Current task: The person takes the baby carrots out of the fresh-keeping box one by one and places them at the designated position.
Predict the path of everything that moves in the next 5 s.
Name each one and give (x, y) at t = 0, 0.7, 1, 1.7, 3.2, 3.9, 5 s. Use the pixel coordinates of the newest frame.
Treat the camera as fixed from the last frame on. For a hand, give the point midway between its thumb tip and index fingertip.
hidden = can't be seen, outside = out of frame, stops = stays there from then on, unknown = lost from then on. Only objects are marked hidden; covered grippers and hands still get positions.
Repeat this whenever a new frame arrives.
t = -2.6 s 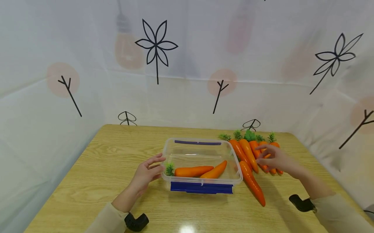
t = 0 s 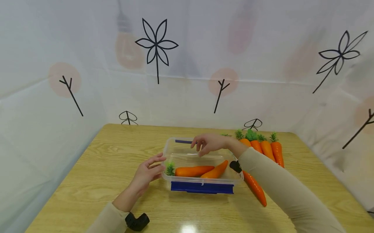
orange carrot with green top: (193, 172) (192, 171) (194, 164) (198, 149) (245, 162) (265, 176) (265, 186)
right hand: (200, 153) (198, 168) (199, 163) (204, 150) (252, 162) (269, 170) (270, 173)

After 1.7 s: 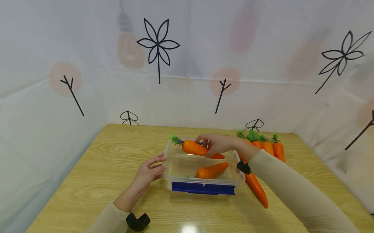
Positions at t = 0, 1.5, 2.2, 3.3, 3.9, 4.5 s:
orange carrot with green top: (200, 150) (248, 164) (267, 177) (268, 187) (266, 190) (266, 190)
right hand: (205, 151) (254, 163) (271, 171) (272, 174) (264, 155) (248, 146)

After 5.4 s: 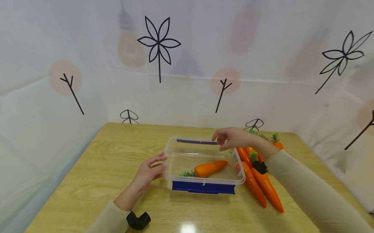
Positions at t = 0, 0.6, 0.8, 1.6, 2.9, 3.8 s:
orange carrot with green top: (210, 169) (210, 169) (210, 169) (205, 160) (229, 153) (260, 168)
right hand: (221, 147) (212, 162) (210, 163) (203, 160) (230, 144) (266, 159)

